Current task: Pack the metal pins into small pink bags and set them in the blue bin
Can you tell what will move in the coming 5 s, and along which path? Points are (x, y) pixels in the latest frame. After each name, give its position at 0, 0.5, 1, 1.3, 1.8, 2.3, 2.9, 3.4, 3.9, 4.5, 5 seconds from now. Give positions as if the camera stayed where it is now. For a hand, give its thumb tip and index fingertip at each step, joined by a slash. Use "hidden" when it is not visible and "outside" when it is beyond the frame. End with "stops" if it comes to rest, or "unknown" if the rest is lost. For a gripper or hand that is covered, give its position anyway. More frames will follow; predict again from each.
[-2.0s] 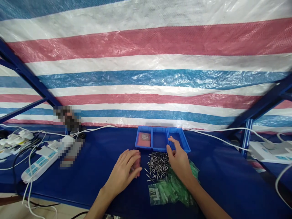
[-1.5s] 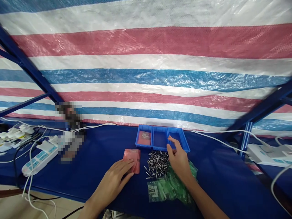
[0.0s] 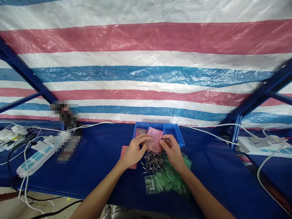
small pink bag: (155, 140) (153, 141) (151, 143) (151, 142) (151, 140) (152, 142) (153, 143) (153, 144) (150, 141) stops
left hand: (146, 144)/(155, 140) (146, 146)/(152, 140) (145, 147)/(149, 144) (148, 147)/(149, 145) (148, 144)/(149, 143) (147, 145)/(148, 143) (146, 144)/(147, 147) (146, 145)/(149, 147) (142, 145)/(150, 144) stops
right hand: (160, 140)/(162, 139) (161, 141)/(157, 142) (159, 144)/(155, 141) (157, 145)/(155, 142) (158, 143)/(155, 141) (158, 143)/(155, 143) (158, 143)/(156, 143) (160, 141)/(160, 140) (159, 141)/(157, 141) (155, 145)/(154, 142) (155, 145)/(154, 144)

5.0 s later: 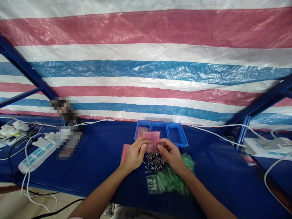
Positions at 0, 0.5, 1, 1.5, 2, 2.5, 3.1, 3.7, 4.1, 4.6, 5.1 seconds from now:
left hand: (145, 144)/(152, 142) (145, 145)/(152, 146) (147, 147)/(153, 148) (148, 147)/(153, 147) (148, 146)/(152, 145) (149, 147)/(152, 138) (149, 146)/(153, 138) (148, 145)/(152, 143) stops

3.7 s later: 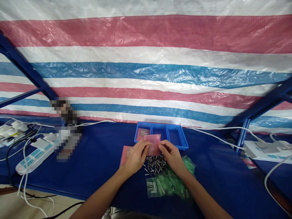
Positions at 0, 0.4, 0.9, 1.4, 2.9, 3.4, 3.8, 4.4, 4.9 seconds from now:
left hand: (148, 147)/(152, 145) (149, 148)/(152, 144) (150, 149)/(152, 144) (149, 149)/(152, 143) (149, 149)/(153, 144) (149, 150)/(154, 146) (152, 149)/(154, 146) (152, 149)/(152, 153) (149, 147)/(148, 136)

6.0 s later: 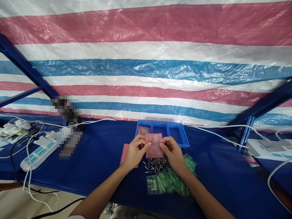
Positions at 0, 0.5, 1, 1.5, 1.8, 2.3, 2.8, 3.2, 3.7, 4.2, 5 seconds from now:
small pink bag: (154, 145) (156, 148) (157, 139) (158, 139) (157, 140) (156, 141) (155, 141) (155, 145) (154, 144) (155, 141) (155, 140)
left hand: (150, 143)/(145, 150) (150, 143)/(145, 154) (147, 143)/(153, 141) (149, 145)/(155, 140) (150, 146)/(154, 141) (149, 144)/(152, 142) (148, 143)/(150, 142) (148, 143)/(149, 137) (146, 143)/(151, 138) (148, 142)/(150, 141) (146, 143)/(153, 139)
right hand: (161, 143)/(162, 144) (162, 143)/(160, 142) (163, 141)/(163, 141) (163, 141)/(165, 137) (164, 140)/(165, 135) (163, 142)/(161, 140) (162, 142)/(162, 142) (163, 142)/(164, 141) (163, 142)/(160, 140) (161, 142)/(160, 142) (161, 142)/(163, 140)

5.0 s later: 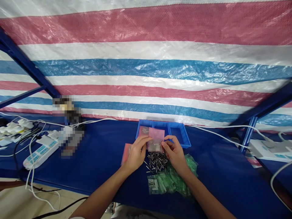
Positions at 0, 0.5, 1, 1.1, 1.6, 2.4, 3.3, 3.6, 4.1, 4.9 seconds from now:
small pink bag: (156, 140) (155, 140) (155, 141) (154, 141) (155, 142) (158, 149) (156, 136) (143, 130) stops
left hand: (147, 142)/(154, 139) (151, 143)/(153, 141) (151, 142)/(154, 142) (151, 142)/(154, 142) (151, 143)/(150, 148) (149, 146)/(156, 140) (152, 144)/(154, 138) (143, 136)/(146, 132) (142, 136)/(145, 133) (142, 137)/(142, 131)
right hand: (162, 142)/(165, 140) (164, 141)/(161, 142) (161, 143)/(162, 143) (161, 143)/(162, 143) (160, 143)/(161, 145) (163, 141)/(162, 144) (163, 141)/(162, 144) (164, 140)/(164, 139) stops

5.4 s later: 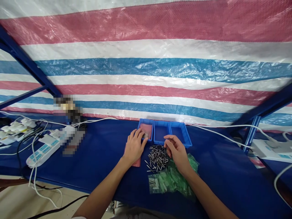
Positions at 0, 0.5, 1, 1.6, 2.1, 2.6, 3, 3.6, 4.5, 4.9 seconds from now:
left hand: (146, 138)/(145, 133) (147, 139)/(146, 133) (148, 140)/(147, 135) (149, 140)/(147, 135) (148, 140)/(147, 133) (145, 138)/(147, 133) (146, 139)/(147, 132) (146, 139)/(148, 133) (144, 140)/(146, 130) (136, 165)/(135, 144)
right hand: (166, 138)/(165, 138) (166, 139)/(164, 138) (169, 137)/(172, 132) (165, 140)/(166, 132) (166, 140)/(165, 135) (168, 139)/(164, 135) (167, 142)/(164, 134) stops

